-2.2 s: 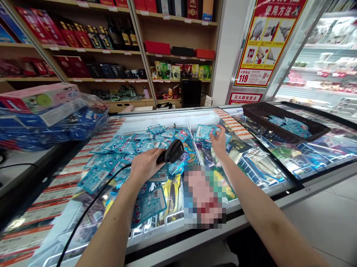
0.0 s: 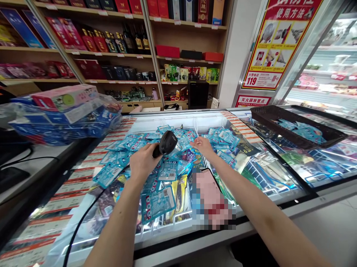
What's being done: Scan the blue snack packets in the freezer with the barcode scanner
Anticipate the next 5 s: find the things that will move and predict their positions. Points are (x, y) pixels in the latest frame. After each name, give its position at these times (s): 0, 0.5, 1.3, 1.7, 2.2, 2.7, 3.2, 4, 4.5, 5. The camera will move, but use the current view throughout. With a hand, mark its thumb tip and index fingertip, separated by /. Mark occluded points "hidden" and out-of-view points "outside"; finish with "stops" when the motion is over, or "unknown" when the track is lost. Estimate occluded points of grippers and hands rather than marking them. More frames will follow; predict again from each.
black barcode scanner: (167, 143) (177, 148) (182, 151) (183, 151) (182, 150) (178, 147) (171, 144) (171, 145) (176, 147) (181, 152)
blue snack packet: (189, 141) (201, 138) (201, 138) (200, 139) (211, 138) (217, 133) (217, 133) hidden hidden hidden
left hand: (162, 153)/(160, 145) (169, 156)/(169, 148) (174, 159)/(175, 150) (174, 159)/(175, 150) (173, 159)/(174, 149) (171, 156)/(170, 147) (166, 153)/(163, 145) (166, 154)/(164, 145) (169, 156)/(168, 148) (172, 159)/(173, 151)
right hand: (190, 143)/(195, 144) (208, 140)/(212, 140) (208, 141)/(211, 141) (208, 141)/(211, 141) (218, 136)/(218, 132) (224, 138)/(226, 133) (214, 141)/(217, 133) (196, 149)/(197, 149) (197, 148)/(202, 144) (206, 141)/(205, 138)

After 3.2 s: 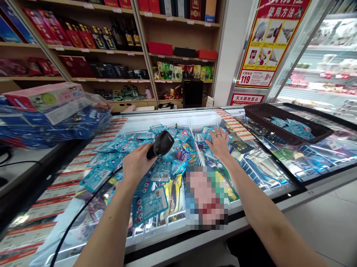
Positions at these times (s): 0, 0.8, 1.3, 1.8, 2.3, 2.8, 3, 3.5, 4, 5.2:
black barcode scanner: (162, 144) (163, 145) (168, 148) (173, 152) (173, 152) (172, 151) (171, 150) (169, 147) (162, 144) (158, 144)
blue snack packet: hidden (187, 144) (187, 144) (191, 138) (191, 139) (195, 137) (212, 132) (220, 138) hidden hidden
left hand: (157, 154)/(154, 145) (157, 155)/(156, 146) (160, 157)/(160, 148) (164, 160)/(165, 151) (164, 161)/(166, 152) (164, 159)/(165, 150) (163, 159)/(164, 150) (161, 156)/(161, 148) (156, 154)/(154, 145) (155, 153)/(151, 145)
right hand: (207, 140)/(210, 132) (189, 149)/(190, 148) (190, 147)/(195, 143) (199, 141)/(198, 137) (201, 140)/(198, 136) (207, 137)/(203, 131) (222, 132)/(219, 126) (225, 133)/(227, 130) (212, 137)/(213, 132) (189, 151)/(188, 146)

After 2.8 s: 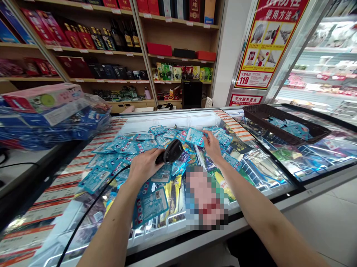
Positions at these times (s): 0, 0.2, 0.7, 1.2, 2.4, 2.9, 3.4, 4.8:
black barcode scanner: (172, 151) (171, 151) (168, 148) (162, 145) (158, 144) (159, 145) (164, 147) (177, 154)
blue snack packet: (195, 137) (211, 133) (219, 138) hidden hidden hidden hidden hidden
blue snack packet: hidden hidden hidden hidden (180, 150) (180, 150) (185, 149) (196, 137)
left hand: (164, 160)/(165, 151) (163, 160)/(164, 151) (161, 157)/(161, 149) (156, 155)/(154, 146) (155, 154)/(151, 146) (154, 154)/(151, 146) (157, 157)/(156, 148) (167, 163)/(169, 153)
right hand: (206, 137)/(203, 132) (222, 132)/(219, 126) (224, 134)/(226, 131) (212, 137)/(213, 132) (189, 152)/(188, 146) (188, 150)/(187, 147) (191, 149)/(192, 139) (203, 139)/(205, 138)

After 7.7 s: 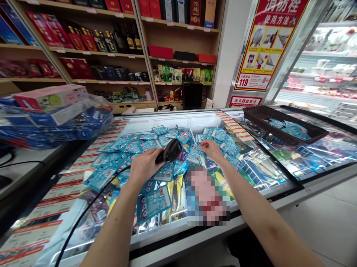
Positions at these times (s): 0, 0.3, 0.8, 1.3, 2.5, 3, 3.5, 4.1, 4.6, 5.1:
black barcode scanner: (171, 151) (173, 151) (177, 153) (178, 154) (177, 152) (170, 148) (163, 145) (170, 151) (175, 156) (176, 157)
blue snack packet: (195, 154) (196, 148) (197, 139) (196, 138) (210, 136) hidden hidden hidden hidden hidden
blue snack packet: hidden hidden hidden hidden hidden hidden hidden (187, 157) (192, 144) (193, 144)
left hand: (164, 159)/(164, 151) (166, 160)/(166, 151) (168, 161)/(169, 152) (168, 163)/(170, 153) (169, 162)/(170, 152) (162, 158)/(162, 149) (157, 157)/(155, 147) (161, 162)/(163, 151) (166, 164)/(168, 156) (167, 164)/(169, 156)
right hand: (200, 147)/(201, 146) (204, 143)/(204, 141) (204, 141)/(204, 140) (204, 141)/(204, 139) (218, 135)/(217, 132) (208, 142)/(206, 139) (177, 167)/(171, 166) (190, 152)/(192, 146) (198, 143)/(200, 141) (199, 142)/(201, 140)

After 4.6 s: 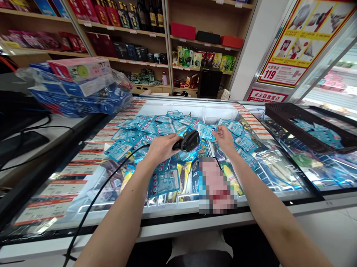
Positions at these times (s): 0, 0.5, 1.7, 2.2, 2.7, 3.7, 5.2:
black barcode scanner: (189, 141) (189, 142) (190, 142) (191, 143) (190, 143) (182, 133) (173, 135)
blue snack packet: (206, 132) (207, 132) (206, 132) (207, 133) (206, 133) (222, 133) hidden
left hand: (178, 148)/(182, 140) (180, 148)/(182, 141) (180, 148)/(184, 141) (181, 148)/(184, 141) (181, 148)/(184, 141) (174, 142)/(175, 133) (164, 144)/(166, 135)
right hand: (213, 132)/(215, 130) (215, 131)/(217, 130) (214, 131)/(217, 130) (215, 131)/(217, 129) (214, 131)/(216, 129) (231, 130)/(236, 125) (193, 133)/(187, 130)

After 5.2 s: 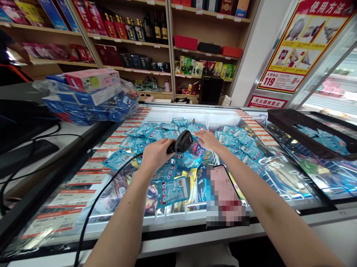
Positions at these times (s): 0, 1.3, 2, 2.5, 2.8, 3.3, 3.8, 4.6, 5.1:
black barcode scanner: (182, 142) (191, 147) (192, 149) (191, 147) (189, 144) (180, 138) (172, 135) (179, 138) (189, 143)
blue snack packet: (196, 131) (215, 134) (211, 135) (215, 134) (235, 133) (239, 135) stops
blue snack packet: hidden hidden hidden hidden hidden hidden hidden (197, 138) (208, 137)
left hand: (174, 151)/(175, 142) (181, 156)/(184, 146) (182, 156)/(186, 147) (182, 155)/(184, 145) (181, 153)/(182, 143) (174, 149)/(172, 140) (168, 145)/(164, 138) (172, 149)/(170, 140) (181, 153)/(180, 145)
right hand: (200, 140)/(194, 137) (221, 137)/(224, 138) (218, 138)/(220, 139) (224, 135)/(225, 136) (246, 133)/(247, 131) (240, 138)/(244, 135) (208, 141)/(205, 140) (197, 146)/(201, 137) (208, 142)/(214, 136)

